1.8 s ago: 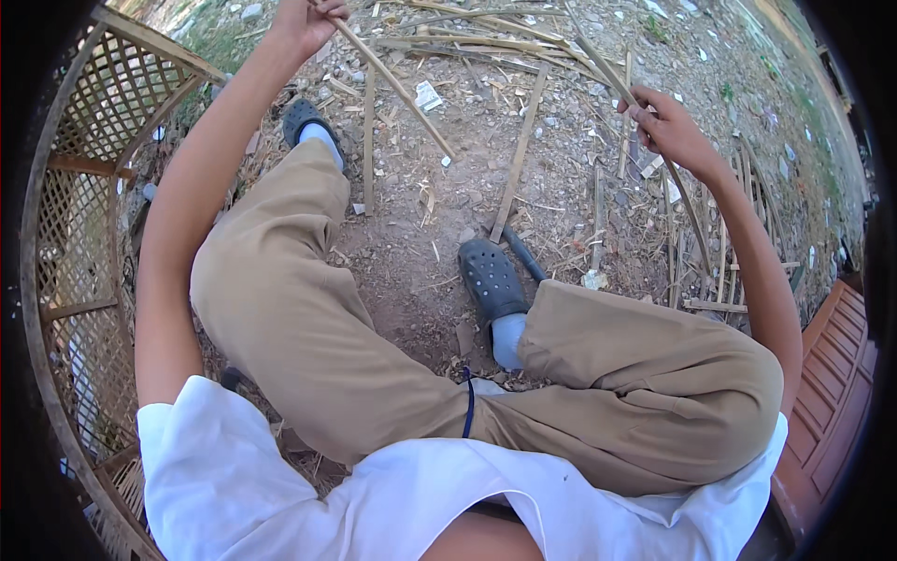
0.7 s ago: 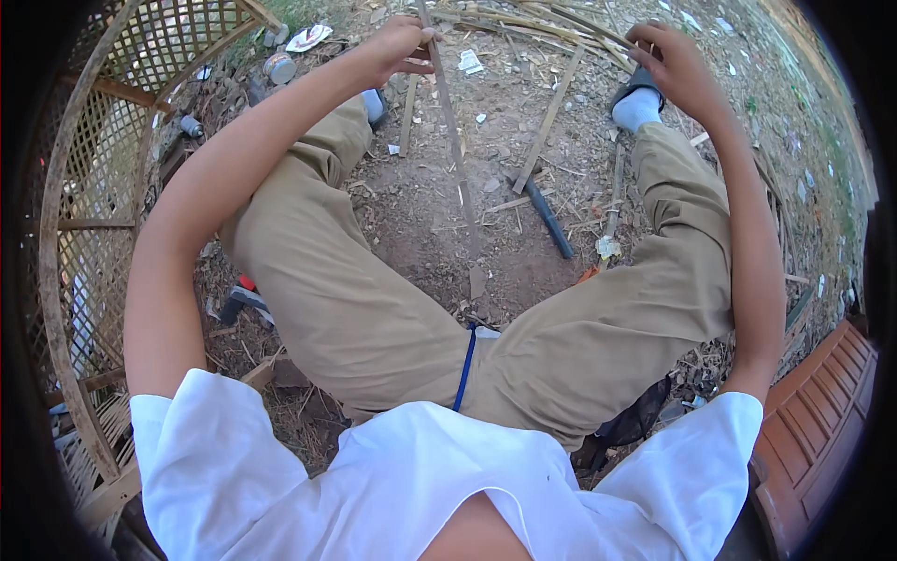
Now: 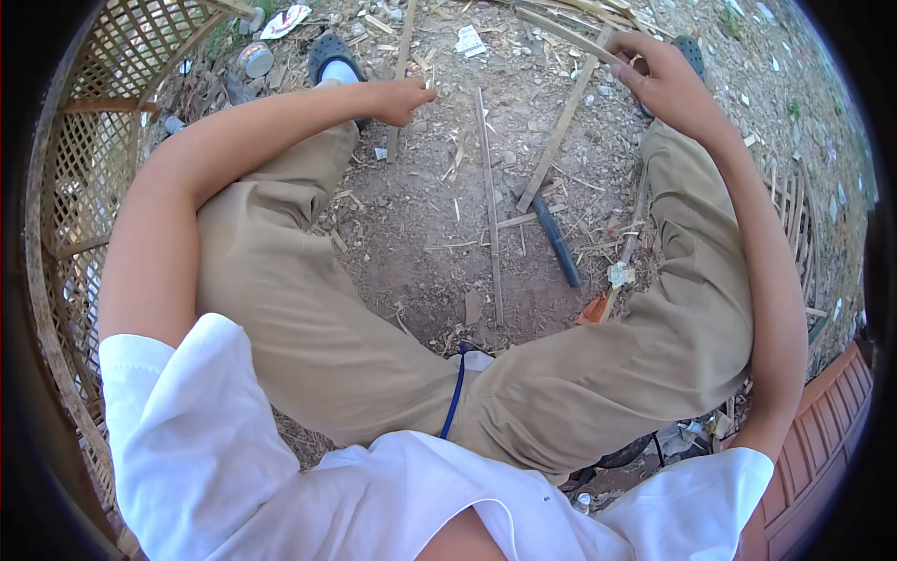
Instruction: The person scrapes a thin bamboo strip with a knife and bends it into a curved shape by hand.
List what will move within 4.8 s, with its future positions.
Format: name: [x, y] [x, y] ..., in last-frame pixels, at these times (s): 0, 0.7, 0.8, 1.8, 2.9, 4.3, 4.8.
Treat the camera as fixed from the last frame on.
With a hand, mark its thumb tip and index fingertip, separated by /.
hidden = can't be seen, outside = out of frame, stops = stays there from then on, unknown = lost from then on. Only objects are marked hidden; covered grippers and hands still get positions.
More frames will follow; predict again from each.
short thin bamboo stick: [491, 208] [477, 220] [473, 223] [479, 267] stops
flat bamboo strip: [575, 39] [520, 81] [521, 79] [497, 90] [611, 155] [619, 185] [629, 176]
wide bamboo frame slat: [563, 123] [563, 123] [563, 123] [563, 123] [616, 96] [620, 103] [620, 103]
left hand: [418, 120]/[434, 105] [471, 189]/[476, 187] [466, 190]/[472, 189] [513, 194]/[514, 182] [579, 159]/[571, 161] [415, 164]/[404, 139] [403, 156]/[384, 139]
right hand: [622, 66]/[618, 53] [554, 85]/[558, 84] [552, 83]/[555, 82] outside [588, 172]/[599, 177] [612, 189]/[626, 177] [612, 184]/[631, 176]

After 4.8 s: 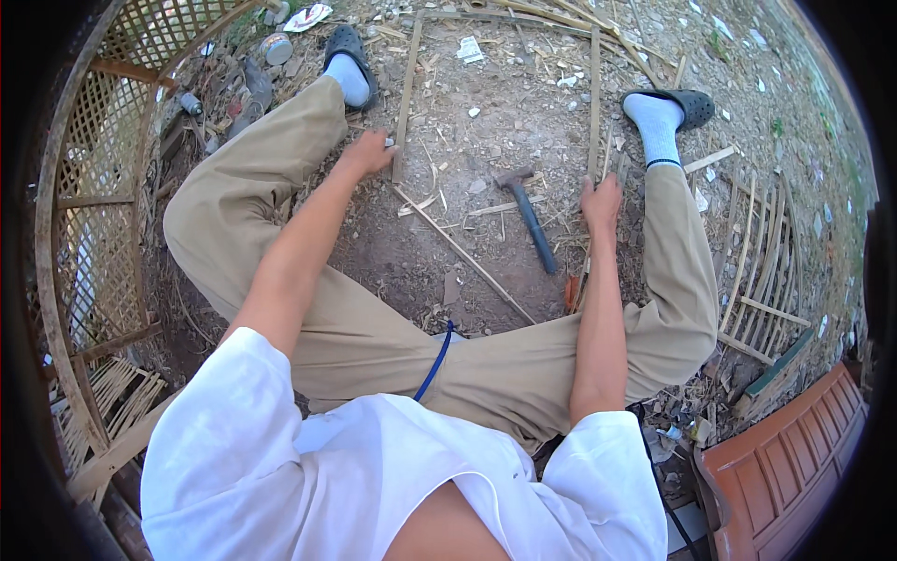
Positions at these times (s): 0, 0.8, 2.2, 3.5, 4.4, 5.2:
flat bamboo strip: [604, 175] [470, 128] [703, 131] [677, 57] [474, 72] hidden
left hand: [394, 148]/[379, 132] [342, 133]/[365, 90] [236, 123]/[259, 111] outside [398, 21]/[385, 55] outside/[304, 3]
right hand: [587, 181]/[606, 176] [520, 156]/[515, 142] [668, 126]/[651, 124] [645, 70]/[636, 71] [483, 95]/[489, 87] [528, 230]/[538, 216]

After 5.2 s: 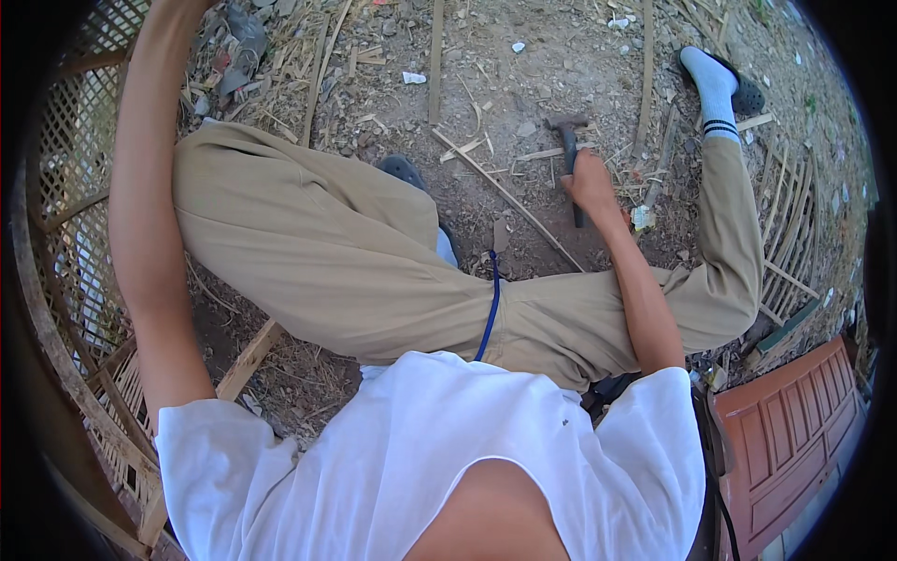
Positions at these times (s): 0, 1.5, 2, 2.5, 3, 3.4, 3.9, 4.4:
flat bamboo strip: hidden [499, 16] [511, 12] [563, 35] [530, 107] [522, 108] [523, 112] [529, 116]
dark-handled hammer: [572, 161] [505, 158] [526, 240] [515, 242] stops
left hand: outside outside outside [412, 4]/[408, 45] [441, 90]/[430, 106] [424, 89]/[416, 108] [423, 103]/[421, 109] [430, 111]/[422, 107]
right hand: [572, 173]/[583, 159] [519, 178]/[515, 156] [536, 246]/[523, 226] [684, 132]/[661, 126] [633, 137]/[633, 140] [627, 133]/[628, 133] [628, 139]/[633, 140] [631, 141]/[637, 143]

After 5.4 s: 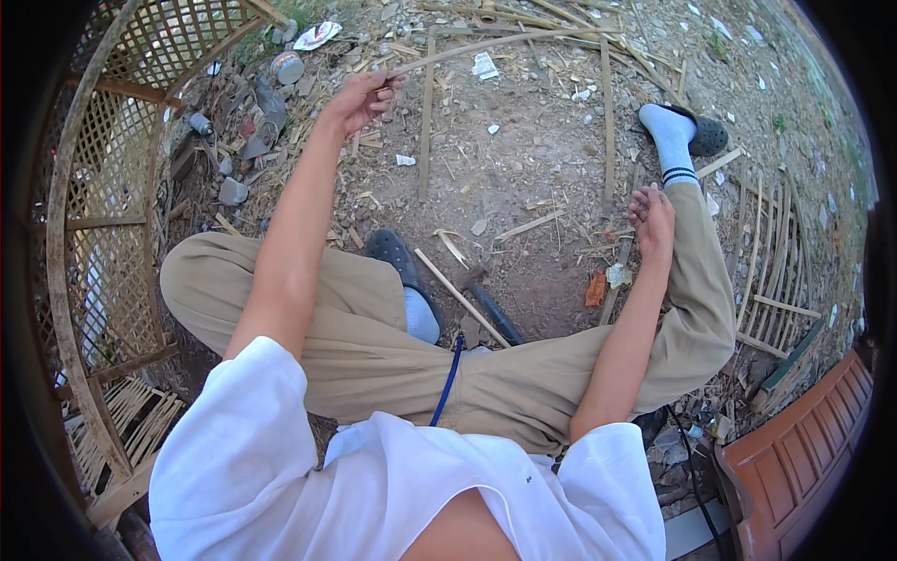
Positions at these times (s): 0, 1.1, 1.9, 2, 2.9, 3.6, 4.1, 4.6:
flat bamboo strip: [498, 42] outside outside outside outside outside hidden hidden
long thin bamboo strip: hidden [589, 21] [589, 21] outside outside [505, 111] [483, 131] [534, 173]
left hand: [383, 77]/[400, 86] [303, 208]/[300, 189] [327, 215]/[331, 202] [338, 222]/[336, 205] [385, 128]/[374, 124] [451, 49]/[460, 42] [434, 69]/[416, 94] [390, 73]/[389, 62]
right hand: [651, 181]/[640, 186] [547, 164]/[549, 164] [543, 23]/[535, 13] [538, 8]/outside outside [528, 200]/[520, 204] [524, 205]/[521, 204] [531, 198]/[518, 204]

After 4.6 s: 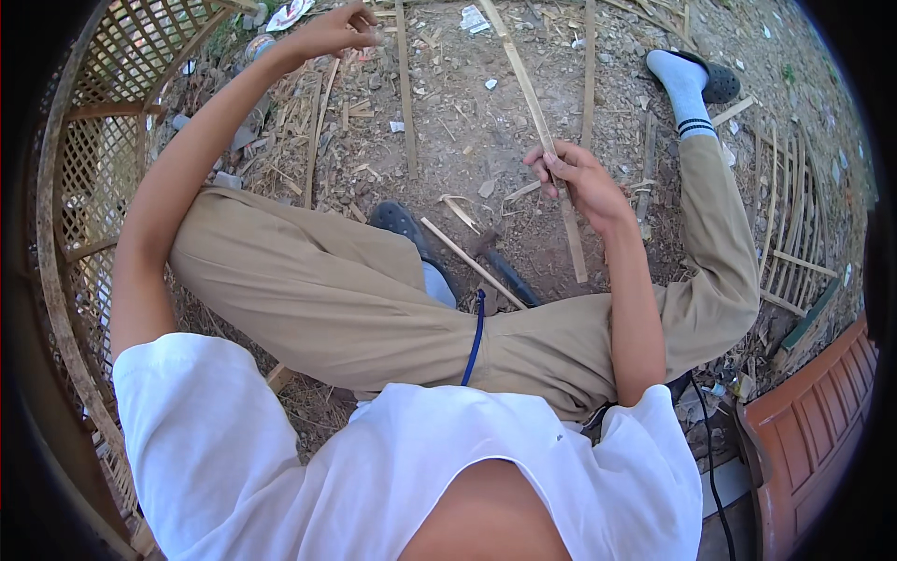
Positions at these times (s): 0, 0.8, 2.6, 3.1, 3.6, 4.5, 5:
long thin bamboo strip: [541, 129] [506, 121] hidden hidden [304, 76] outside outside
long knife with dark handle: hidden hidden [290, 299] [298, 289] [391, 168] [547, 182] [540, 173]
left hand: [368, 38]/[365, 27] outside unknown
right hand: [539, 155]/[526, 162] [542, 132]/[524, 137] [317, 308]/[312, 297] [313, 286]/[316, 283] [407, 196]/[444, 194] [536, 200]/[544, 208] [532, 224]/[542, 231]

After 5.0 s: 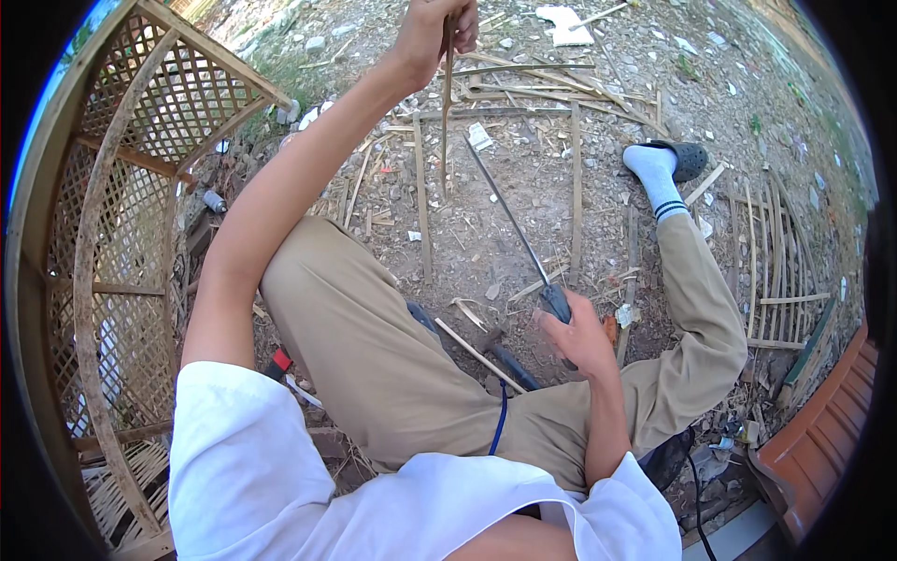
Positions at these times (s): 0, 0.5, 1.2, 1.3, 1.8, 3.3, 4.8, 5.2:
long thin bamboo strip: [447, 91] [450, 105] [406, 97] [411, 107] [405, 104] [392, 130] [384, 129] [377, 130]
long knife with dark handle: [541, 273] [533, 203] [428, 176] [431, 177] [428, 171] [399, 170] [391, 176] [394, 185]
left hand: outside/[454, 27] outside/[500, 9] [458, 2]/[445, 51] [463, 16]/[439, 65] outside/[395, 58] [349, 8]/[338, 55] [318, 18]/[307, 59] [304, 14]/[297, 50]
right hand: [535, 317]/[544, 322] [510, 243]/[521, 256] [414, 194]/[419, 214] [415, 199]/[421, 218] [421, 189]/[417, 219] [395, 195]/[398, 209] [384, 191]/[385, 214] [387, 205]/[391, 225]

